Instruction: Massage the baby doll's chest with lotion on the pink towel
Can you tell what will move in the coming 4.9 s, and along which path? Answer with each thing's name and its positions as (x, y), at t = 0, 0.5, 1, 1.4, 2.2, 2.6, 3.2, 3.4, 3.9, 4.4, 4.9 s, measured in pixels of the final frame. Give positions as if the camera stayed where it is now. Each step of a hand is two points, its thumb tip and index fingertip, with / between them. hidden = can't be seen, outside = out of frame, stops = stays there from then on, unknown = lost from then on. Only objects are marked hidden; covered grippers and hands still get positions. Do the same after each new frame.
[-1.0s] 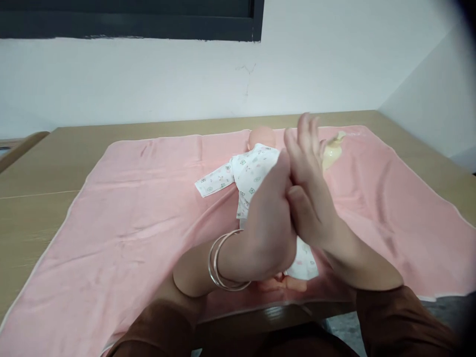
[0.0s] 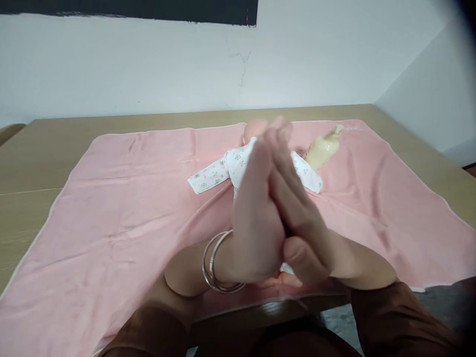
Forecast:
baby doll in white patterned pajamas: (242, 174) (242, 174) (242, 174) (266, 200) stops
right hand: (279, 255)/(256, 151) (251, 263)/(208, 216) unknown

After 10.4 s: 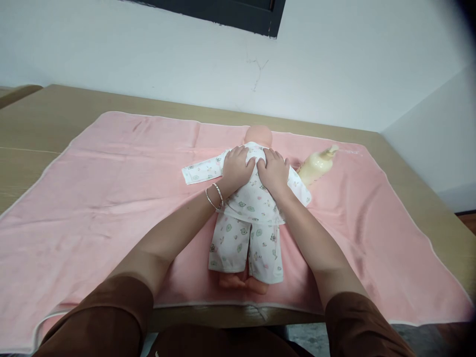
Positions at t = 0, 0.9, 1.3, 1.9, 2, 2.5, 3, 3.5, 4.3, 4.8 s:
left hand: (252, 158)/(251, 150) (252, 158)/(250, 150) (252, 159)/(250, 149) (253, 160)/(250, 148) (254, 159)/(253, 149) (252, 159)/(252, 149) (252, 160)/(251, 153) (254, 159)/(251, 162) (250, 159)/(249, 158) (249, 159)/(251, 149)
right hand: (262, 160)/(262, 150) (262, 160)/(262, 151) (263, 159)/(263, 153) (261, 159)/(262, 148) (261, 159)/(261, 147) (260, 158)/(262, 151) (261, 158)/(261, 153) (262, 159)/(258, 159) (263, 159)/(260, 160) (262, 160)/(259, 148)

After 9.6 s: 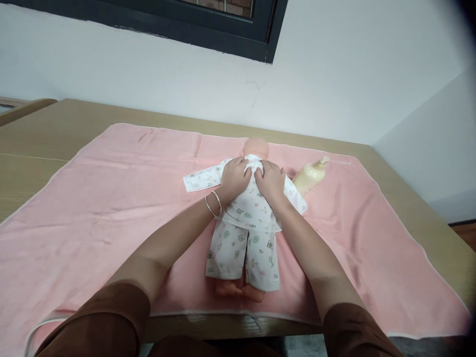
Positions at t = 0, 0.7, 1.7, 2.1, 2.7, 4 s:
left hand: (249, 168)/(250, 164) (249, 168)/(250, 163) (245, 169)/(243, 168) (247, 165)/(247, 156) (244, 162)/(240, 147) (315, 162)/(322, 169)
right hand: (260, 169)/(259, 162) (260, 169)/(259, 161) (256, 170)/(254, 161) (261, 168)/(259, 155) (259, 170)/(257, 154) (329, 170)/(316, 162)

